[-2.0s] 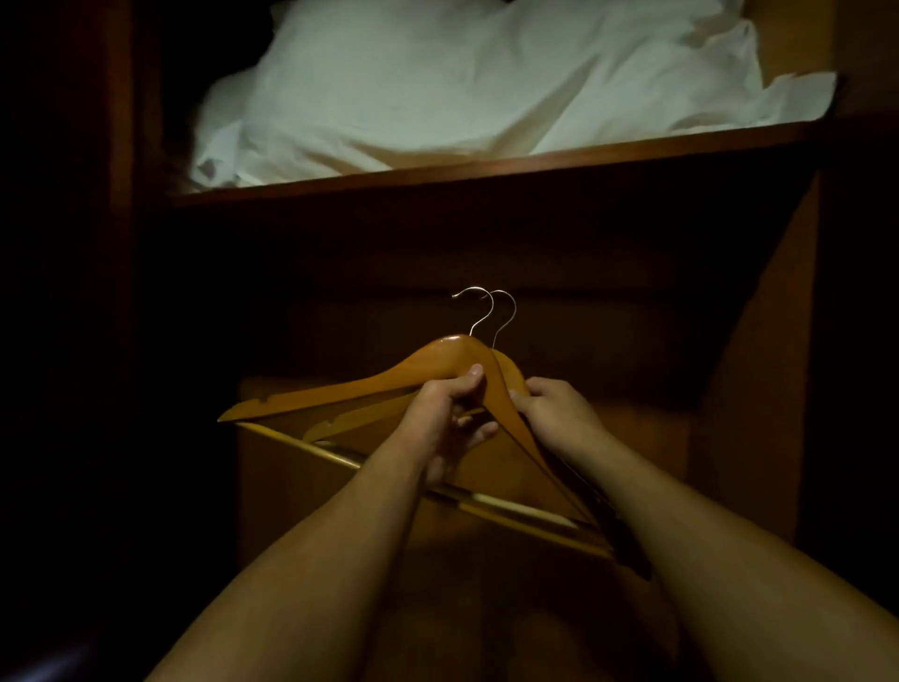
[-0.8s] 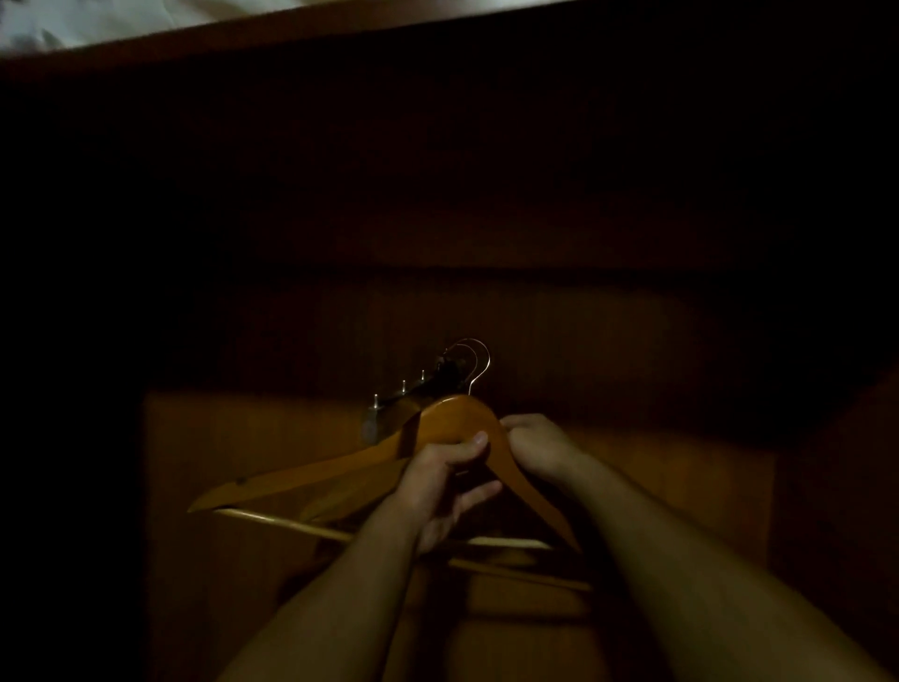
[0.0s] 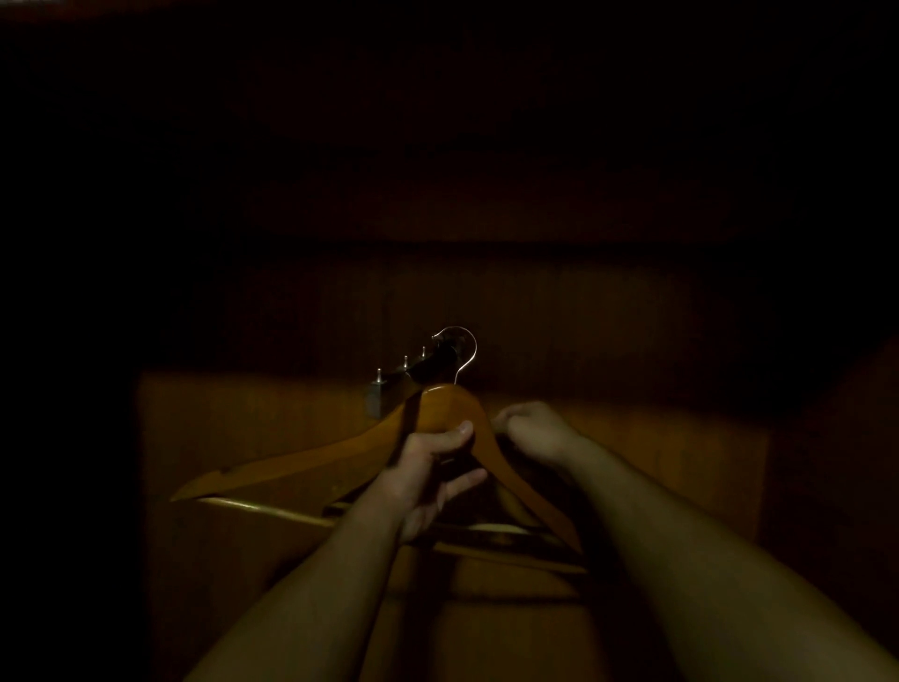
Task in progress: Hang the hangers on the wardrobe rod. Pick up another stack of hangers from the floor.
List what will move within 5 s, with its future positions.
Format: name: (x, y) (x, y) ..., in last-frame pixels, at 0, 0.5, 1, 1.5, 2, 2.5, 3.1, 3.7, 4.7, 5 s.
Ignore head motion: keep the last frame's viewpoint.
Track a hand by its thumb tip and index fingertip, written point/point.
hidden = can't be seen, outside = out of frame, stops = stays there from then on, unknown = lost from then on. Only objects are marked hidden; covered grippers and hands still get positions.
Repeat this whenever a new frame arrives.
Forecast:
wooden hanger: (461, 443) hidden hidden hidden hidden (427, 443) (427, 443) hidden hidden hidden
left hand: (476, 430)/(486, 430) (493, 423)/(499, 419) (432, 459)/(414, 443) (395, 439)/(390, 404) (391, 455)/(379, 447) (333, 445)/(321, 428) outside unknown
right hand: (485, 423)/(482, 435) (495, 397)/(481, 451) (489, 401)/(493, 460) (478, 403)/(481, 457) (466, 420)/(492, 463) (454, 442)/(485, 426) (59, 521)/(143, 491) unknown

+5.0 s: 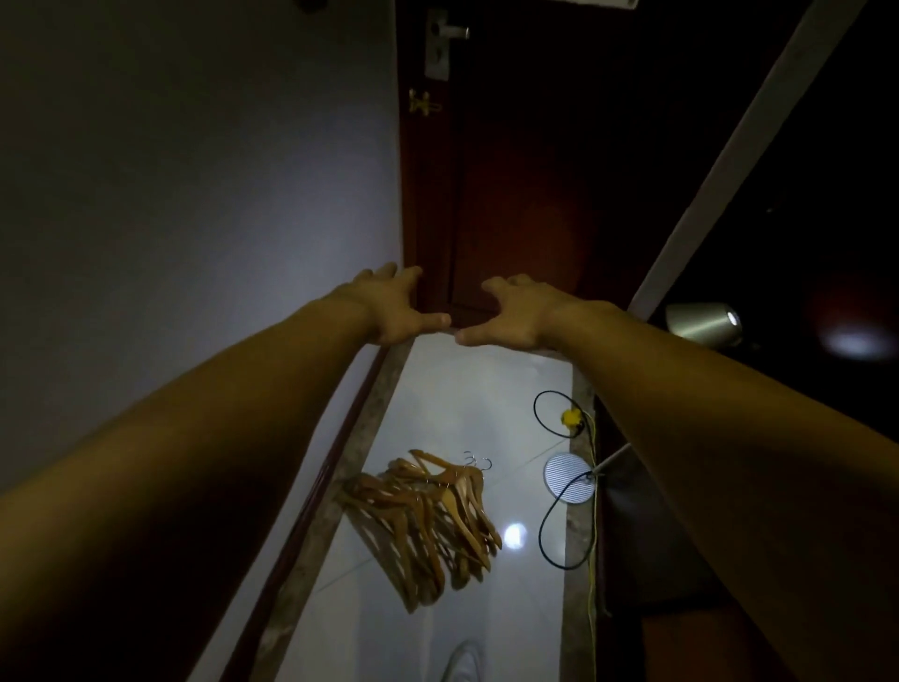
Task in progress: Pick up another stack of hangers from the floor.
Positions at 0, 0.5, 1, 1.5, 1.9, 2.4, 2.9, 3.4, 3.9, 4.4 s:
light wooden hanger: (393, 520) (393, 520) (393, 520) (393, 520) (393, 520) (393, 520) (389, 519) (386, 518) (395, 490) (412, 426)
orange-brown wooden hanger: hidden hidden (417, 493) (417, 493) (417, 493) (417, 493) (407, 497) (406, 502) (418, 476) (445, 398)
left hand: (450, 316)/(416, 260) (452, 344)/(429, 308) (439, 392)/(431, 364) (435, 461)/(425, 440) (421, 497)/(412, 479) (410, 512)/(409, 485) (404, 512)/(406, 489) (403, 510)/(404, 504) (414, 484)/(411, 484) (435, 416)/(431, 416)
right hand: (456, 334)/(486, 277) (456, 362)/(476, 329) (440, 415)/(461, 400) (442, 479)/(449, 465) (415, 506)/(427, 489) (416, 515)/(427, 497) (413, 525)/(422, 493) (406, 529)/(416, 513) (428, 502)/(428, 485) (452, 441)/(461, 424)

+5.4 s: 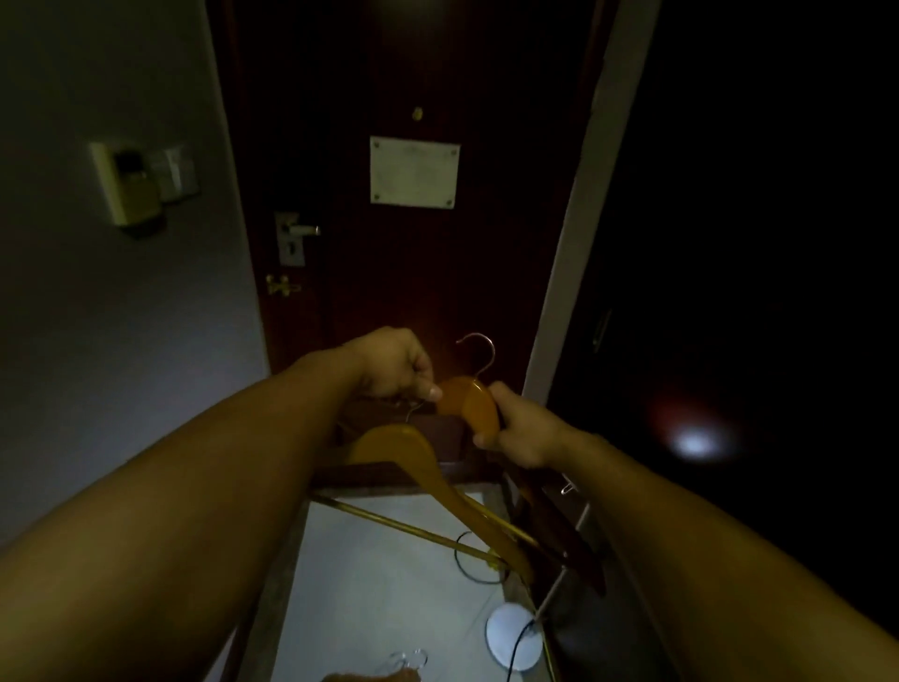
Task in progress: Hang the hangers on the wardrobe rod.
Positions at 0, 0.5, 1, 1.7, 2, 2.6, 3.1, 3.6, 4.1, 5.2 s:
light wooden hanger: (400, 457) (544, 499) hidden hidden hidden hidden hidden hidden hidden hidden
orange-brown wooden hanger: (466, 408) (647, 427) outside hidden hidden hidden hidden hidden hidden hidden
left hand: (438, 397)/(427, 400) (620, 384)/(598, 390) outside unknown
right hand: (473, 437)/(474, 404) (647, 473)/(659, 424) unknown

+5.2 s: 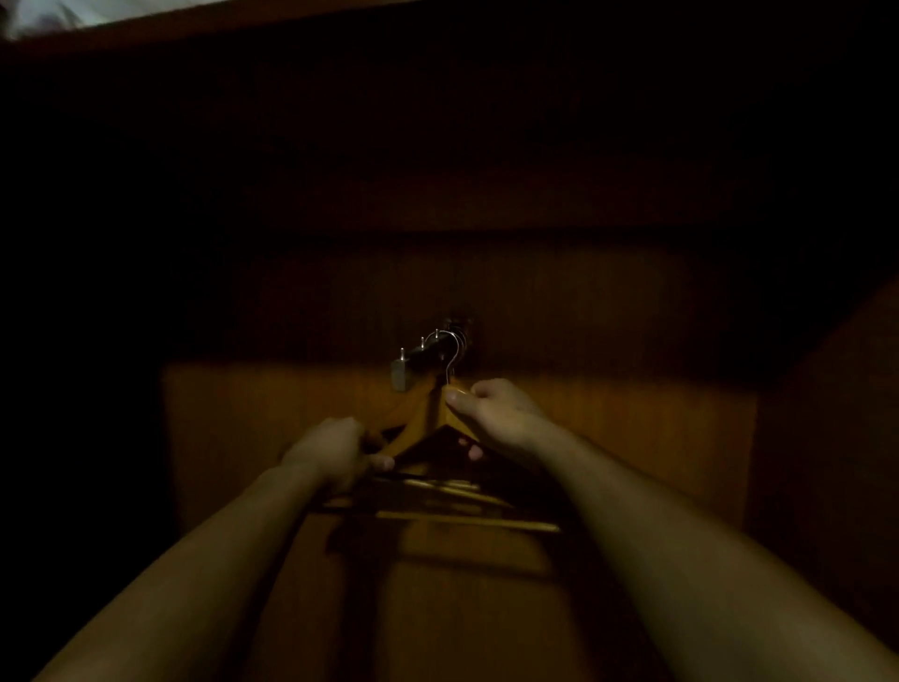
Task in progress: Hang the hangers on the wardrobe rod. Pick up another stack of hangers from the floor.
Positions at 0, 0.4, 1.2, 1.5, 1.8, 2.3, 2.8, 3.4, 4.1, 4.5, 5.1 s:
left hand: (389, 458)/(384, 452) (395, 450)/(381, 443) (283, 467)/(271, 420) (110, 540)/(97, 471) outside unknown
right hand: (446, 391)/(452, 411) (443, 388)/(492, 415) (296, 486)/(351, 488) (99, 555)/(184, 495) outside unknown

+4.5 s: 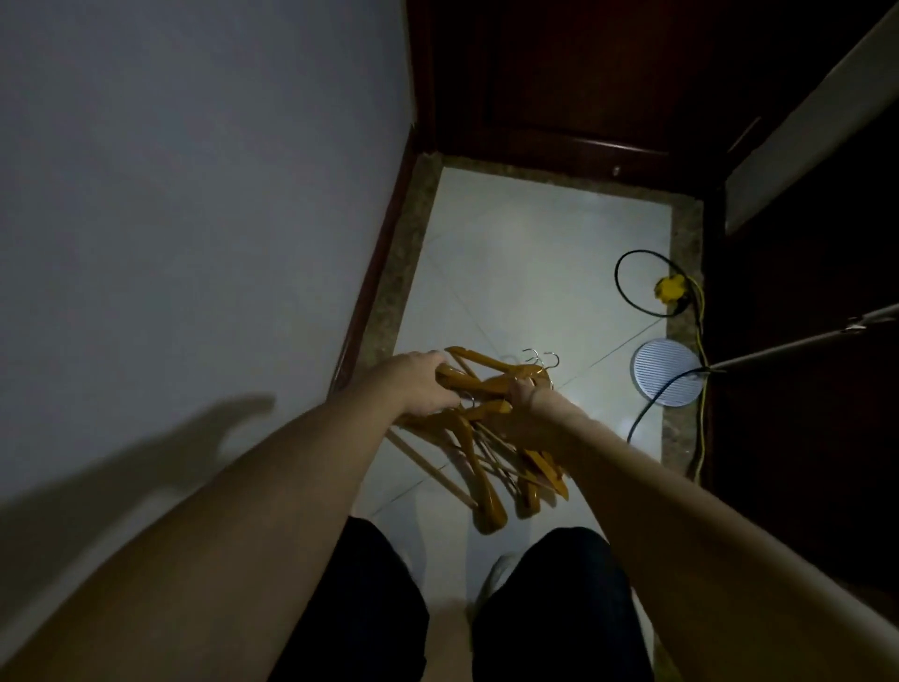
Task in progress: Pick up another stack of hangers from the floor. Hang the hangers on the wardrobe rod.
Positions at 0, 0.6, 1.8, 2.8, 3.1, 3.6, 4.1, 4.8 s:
thick wooden hanger: (449, 429) (456, 430) (463, 441) (476, 416) (496, 375) (577, 240) hidden hidden
yellow wooden hanger: (494, 411) (494, 416) (489, 416) (506, 386) (526, 342) (629, 190) hidden hidden
left hand: (462, 397)/(453, 360) (455, 426)/(456, 399) (467, 433)/(464, 412) (482, 400)/(471, 385) (503, 356)/(488, 343) (571, 188)/(555, 173) unknown
right hand: (480, 415)/(491, 409) (492, 434)/(503, 425) (489, 436)/(502, 413) (485, 420)/(526, 362) (503, 385)/(548, 319) (605, 255)/(690, 135) unknown

